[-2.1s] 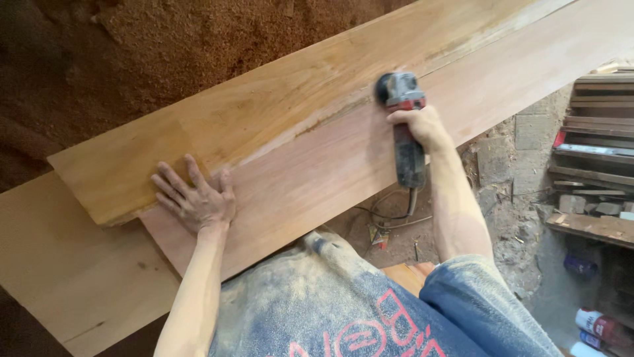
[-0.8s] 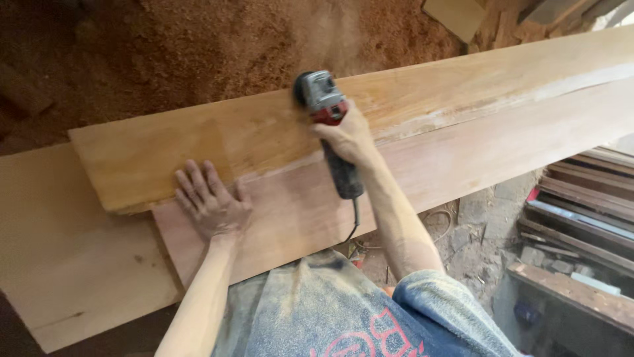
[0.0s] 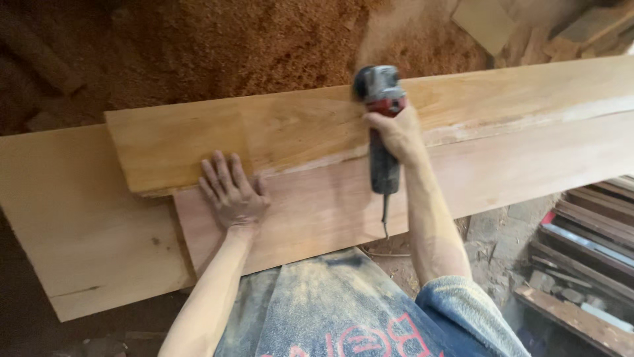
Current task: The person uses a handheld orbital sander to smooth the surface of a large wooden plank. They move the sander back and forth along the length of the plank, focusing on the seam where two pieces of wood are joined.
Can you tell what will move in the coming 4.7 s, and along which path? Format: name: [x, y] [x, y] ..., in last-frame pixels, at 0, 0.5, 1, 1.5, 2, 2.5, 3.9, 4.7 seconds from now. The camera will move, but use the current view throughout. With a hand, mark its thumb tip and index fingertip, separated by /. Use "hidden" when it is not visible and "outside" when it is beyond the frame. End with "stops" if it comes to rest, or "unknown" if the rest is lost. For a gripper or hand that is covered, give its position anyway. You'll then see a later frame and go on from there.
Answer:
gray, red and black corded sander: [382, 121] [293, 136] [430, 119] [476, 112] [393, 93] [385, 110] [481, 130] [341, 153]
left hand: [258, 175]/[230, 155] [282, 183]/[262, 155] [269, 182]/[260, 153] [294, 181]/[287, 153] [345, 142]/[325, 116] [341, 141]/[325, 111] [345, 130]/[332, 100] [264, 130]/[243, 115]
right hand: [366, 116]/[376, 100] [275, 138]/[299, 112] [415, 110]/[424, 100] [468, 102]/[471, 99] [381, 91]/[397, 71] [378, 113]/[390, 95] [468, 125]/[469, 120] [330, 160]/[343, 136]

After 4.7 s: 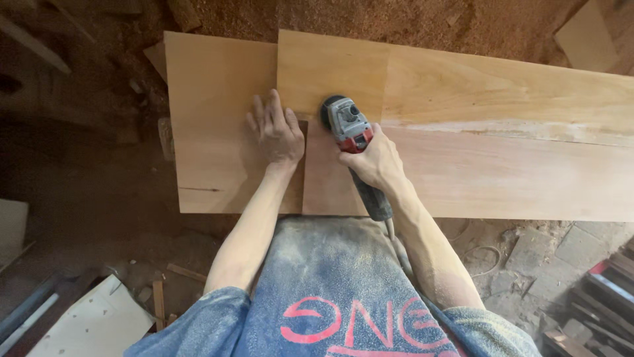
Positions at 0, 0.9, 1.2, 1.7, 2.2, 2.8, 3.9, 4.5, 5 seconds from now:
gray, red and black corded sander: [358, 152] [352, 160] [448, 176] [547, 175] [555, 166] [584, 156] [401, 128] [418, 103] [545, 110]
left hand: [288, 110]/[271, 92] [272, 96]/[269, 82] [387, 120]/[375, 94] [419, 143]/[421, 103] [426, 134]/[421, 95] [437, 135]/[425, 96] [346, 113]/[326, 91] [358, 133]/[337, 97] [354, 122]/[333, 96]
right hand: [343, 156]/[365, 135] [339, 169]/[363, 149] [437, 176]/[454, 163] [538, 170]/[544, 166] [547, 167]/[552, 154] [576, 154]/[585, 143] [390, 131]/[406, 108] [405, 105]/[421, 87] [539, 97]/[539, 99]

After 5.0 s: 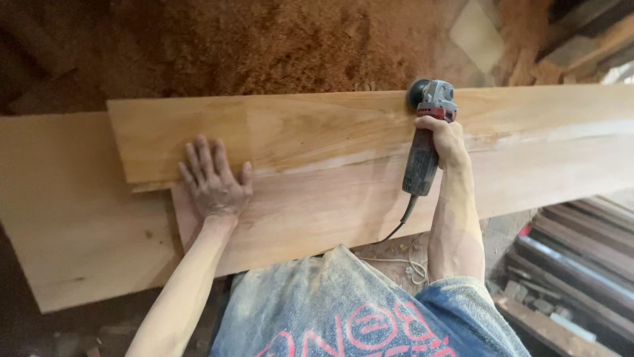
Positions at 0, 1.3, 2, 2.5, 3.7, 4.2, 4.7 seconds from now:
gray, red and black corded sander: [427, 131] [341, 165] [483, 175] [391, 158] [290, 150] [401, 133] [445, 124]
left hand: [247, 165]/[216, 141] [287, 164]/[264, 134] [322, 156]/[301, 122] [327, 162]/[303, 128] [282, 161]/[256, 142] [292, 162]/[265, 132] [309, 159]/[286, 132]
right hand: [419, 120]/[421, 121] [332, 175]/[347, 151] [474, 169]/[477, 166] [381, 161]/[396, 143] [274, 160]/[293, 128] [386, 131]/[397, 117] [432, 119]/[439, 106]

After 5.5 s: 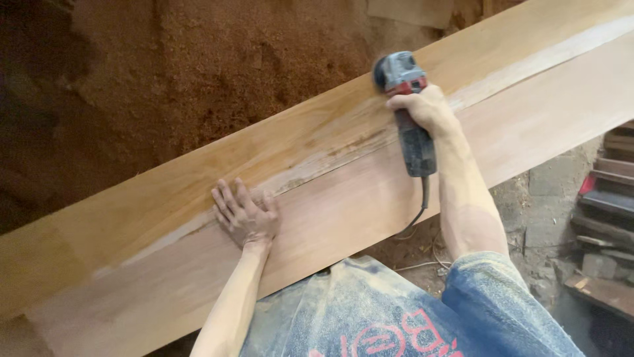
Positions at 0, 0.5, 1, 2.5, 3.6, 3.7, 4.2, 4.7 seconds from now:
gray, red and black corded sander: [408, 109] [288, 152] [151, 253] [286, 235] [196, 240] [224, 229] [248, 235] [318, 209]
left hand: [267, 193]/[235, 178] [255, 199]/[229, 185] [152, 267]/[117, 266] [197, 250]/[162, 239] [177, 273]/[133, 257] [186, 270]/[139, 253] [201, 260]/[162, 240] [222, 223]/[183, 206]
right hand: [391, 104]/[402, 103] [269, 156]/[275, 141] [133, 267]/[154, 232] [270, 234]/[278, 217] [184, 248]/[200, 221] [208, 236]/[219, 214] [232, 241]/[244, 219] [305, 222]/[321, 190]

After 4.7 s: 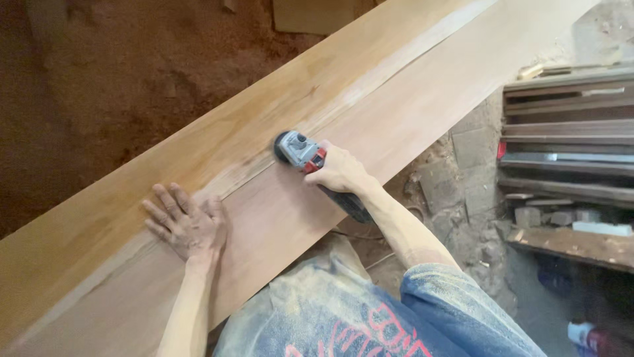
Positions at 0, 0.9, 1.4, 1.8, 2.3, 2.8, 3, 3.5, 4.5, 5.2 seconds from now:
gray, red and black corded sander: [319, 171] [371, 112] [274, 169] [310, 133] [177, 150] [336, 61] [430, 11] [503, 1] [452, 69] [458, 74]
left hand: [216, 200]/[171, 184] [289, 143]/[260, 120] [210, 184]/[174, 170] [211, 183]/[174, 169] [222, 181]/[186, 176] [320, 146]/[282, 125] [343, 127]/[306, 99] [351, 126]/[316, 95] [338, 111]/[312, 84] [288, 123]/[245, 106]
right hand: [309, 183]/[318, 153] [356, 117]/[365, 96] [264, 181]/[274, 147] [292, 138]/[300, 123] [160, 169]/[171, 126] [321, 66]/[334, 43] [414, 8]/[417, 3] outside [438, 67]/[443, 54] [449, 62]/[451, 66]

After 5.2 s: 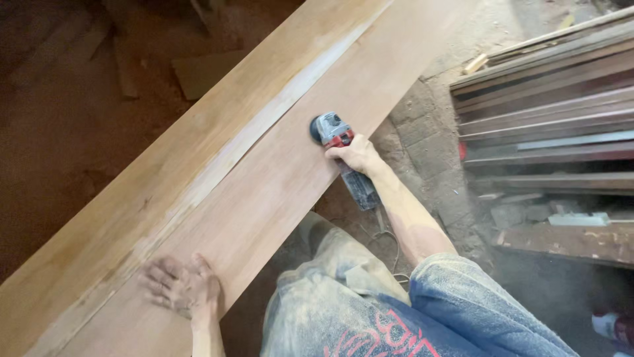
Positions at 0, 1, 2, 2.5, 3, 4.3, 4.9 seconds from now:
gray, red and black corded sander: [344, 157] [303, 149] [281, 176] [433, 92] [387, 107] [196, 318] [302, 243]
left hand: [201, 256]/[155, 257] [225, 223]/[181, 215] [246, 216]/[207, 211] [316, 174]/[277, 160] [320, 169]/[284, 160] [251, 318]/outside [247, 316]/outside
right hand: [327, 155]/[339, 147] [287, 156]/[295, 134] [269, 194]/[278, 158] [417, 93]/[424, 78] [367, 113]/[371, 96] [187, 339]/[190, 314] [284, 255]/[285, 236]

